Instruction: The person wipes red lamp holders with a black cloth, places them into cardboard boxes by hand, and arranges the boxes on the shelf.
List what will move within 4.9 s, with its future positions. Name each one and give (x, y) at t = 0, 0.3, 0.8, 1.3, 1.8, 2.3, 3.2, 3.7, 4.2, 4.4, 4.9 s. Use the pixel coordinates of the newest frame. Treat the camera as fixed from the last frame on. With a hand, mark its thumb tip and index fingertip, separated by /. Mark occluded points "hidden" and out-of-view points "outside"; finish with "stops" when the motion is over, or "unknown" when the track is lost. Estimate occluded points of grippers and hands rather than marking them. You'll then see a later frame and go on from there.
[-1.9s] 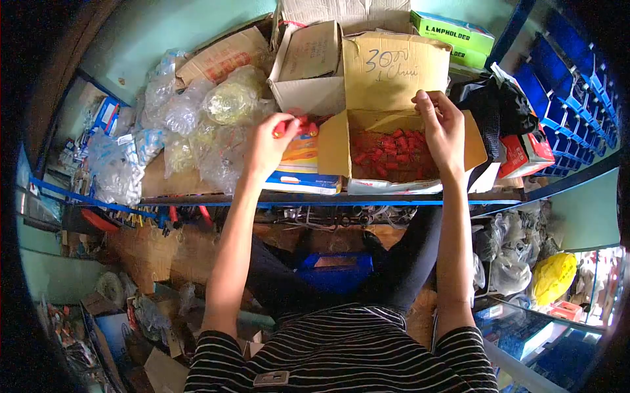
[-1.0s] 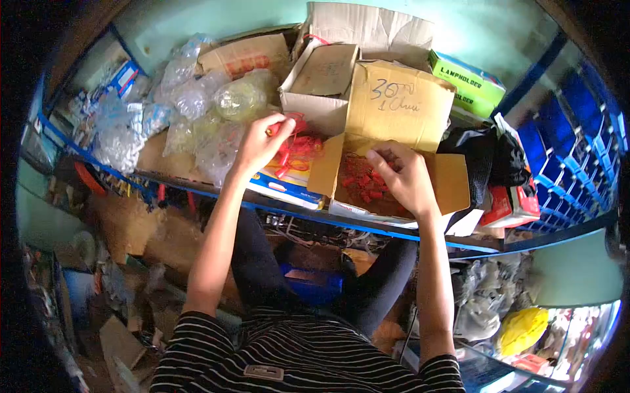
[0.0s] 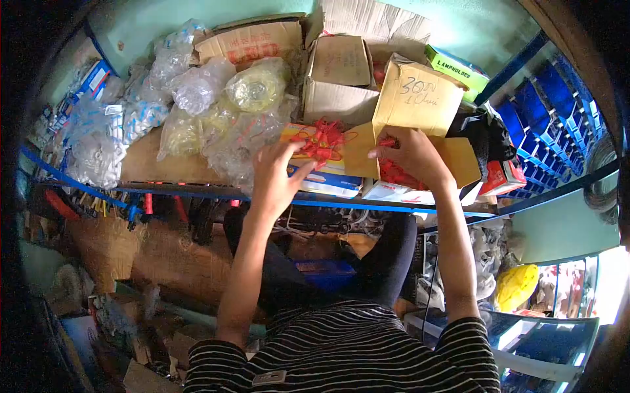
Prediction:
bunch of red wired lamp holders: (322, 141) (322, 141) (322, 141) (322, 141) (322, 141) (322, 141) (322, 141) (322, 141) (316, 134) (314, 135) (364, 131)
red lamp holder with wire: (387, 143) (441, 152) hidden hidden hidden hidden hidden hidden hidden hidden hidden
red lamp holder with wire: hidden hidden hidden hidden hidden (329, 141) (406, 137) hidden hidden hidden hidden
left hand: (313, 164)/(305, 148) (297, 150)/(297, 146) (393, 155)/(389, 139) (323, 171)/(313, 167) (320, 148)/(313, 130) (337, 147)/(332, 130) (413, 150)/(413, 128) (319, 145)/(312, 126) (301, 144)/(296, 136) (301, 135)/(293, 131) (368, 128)/(366, 136)
right hand: (372, 157)/(384, 145) (426, 149)/(430, 147) (424, 158)/(423, 148) (417, 171)/(423, 160) (413, 174)/(418, 156) (423, 177)/(423, 168) (433, 152)/(433, 145) (435, 164)/(431, 148) (419, 175)/(412, 160) (404, 171)/(397, 157) (389, 154)/(379, 152)

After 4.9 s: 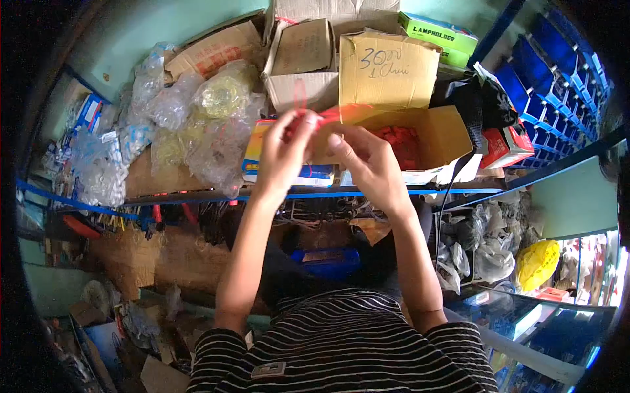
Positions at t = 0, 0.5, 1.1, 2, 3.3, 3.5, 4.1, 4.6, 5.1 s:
orange, yellow and blue flat box: (285, 155) (285, 155) (285, 155) (285, 155) (285, 155) (285, 155) (285, 155) (278, 167) (276, 169)
bunch of red wired lamp holders: (307, 118) (360, 111) (390, 116) hidden hidden hidden hidden hidden hidden
small bunch of red wired lamp holders: hidden hidden hidden hidden (289, 115) (289, 115) (282, 123) (276, 129) (278, 82)
left hand: (311, 115)/(317, 123) (342, 111)/(347, 120) (379, 111)/(382, 112) (278, 137)/(275, 135) (345, 366)/(385, 348) outside outside (311, 227)/(304, 205) (297, 208)/(294, 187)
right hand: (334, 139)/(333, 137) (401, 120)/(405, 123) (425, 121)/(420, 122) (433, 126)/(431, 121) (413, 143)/(412, 138) (335, 124)/(334, 115) (291, 126)/(281, 121) (268, 133)/(264, 128) (281, 90)/(276, 80)

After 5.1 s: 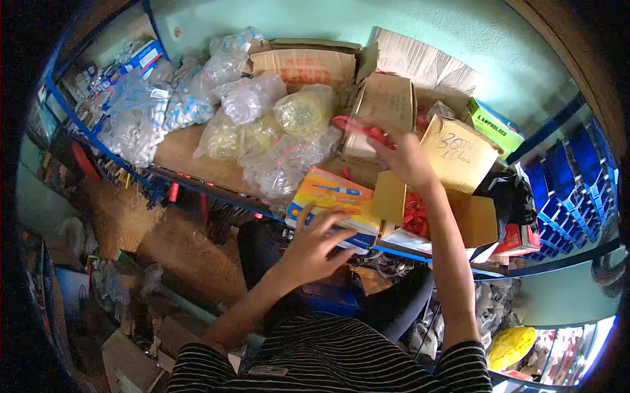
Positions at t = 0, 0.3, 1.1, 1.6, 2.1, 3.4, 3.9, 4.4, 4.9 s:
orange, yellow and blue flat box: (335, 207) (348, 205) stops
small bunch of red wired lamp holders: (372, 133) (456, 159) (472, 207) (465, 210) (499, 245) (507, 198) (461, 202) hidden hidden
red lamp holder with wire loop: hidden hidden hidden (327, 158) (370, 182) (417, 164) (407, 147) (413, 143) (400, 138)
left hand: (348, 251)/(353, 233) (351, 175)/(345, 166) (345, 165)/(343, 163) (333, 164)/(331, 161) (371, 192)/(368, 183) (412, 149)/(423, 168) (405, 128)/(413, 149) (415, 126)/(419, 145) (402, 120)/(405, 138)
right hand: (374, 141)/(370, 129) (447, 157)/(444, 155) (459, 204)/(472, 194) (456, 210)/(465, 203) (493, 238)/(498, 231) (507, 187)/(493, 180) (454, 199)/(471, 182) (437, 215)/(442, 201) (452, 213)/(450, 204)

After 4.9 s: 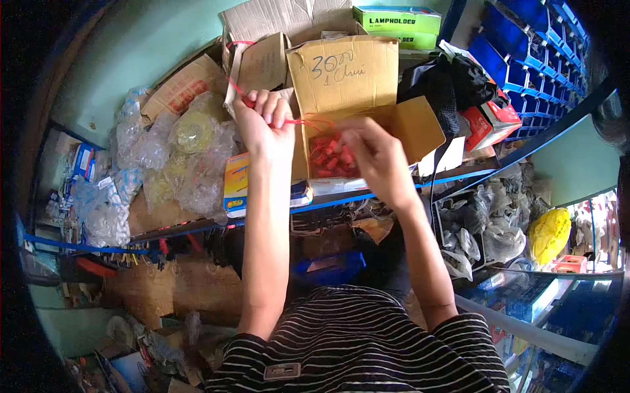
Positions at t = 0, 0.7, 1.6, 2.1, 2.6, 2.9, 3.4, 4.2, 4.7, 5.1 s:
red lamp holder with wire loop: (250, 102) (266, 104) hidden hidden hidden hidden hidden hidden hidden hidden
left hand: (243, 85)/(251, 99) (263, 85)/(266, 109) (292, 155)/(281, 148) (272, 130)/(257, 126) (323, 138)/(325, 128) (302, 128)/(304, 130) (320, 170)/(322, 155) (339, 173)/(347, 164) (332, 181)/(337, 155) unknown
right hand: (346, 137)/(342, 129) (351, 123)/(353, 117) (451, 150)/(450, 137) (410, 134)/(408, 121) (404, 74)/(408, 59) (411, 154)/(423, 144) (407, 161)/(417, 141) (406, 171)/(408, 157) (376, 182)/(383, 149) unknown

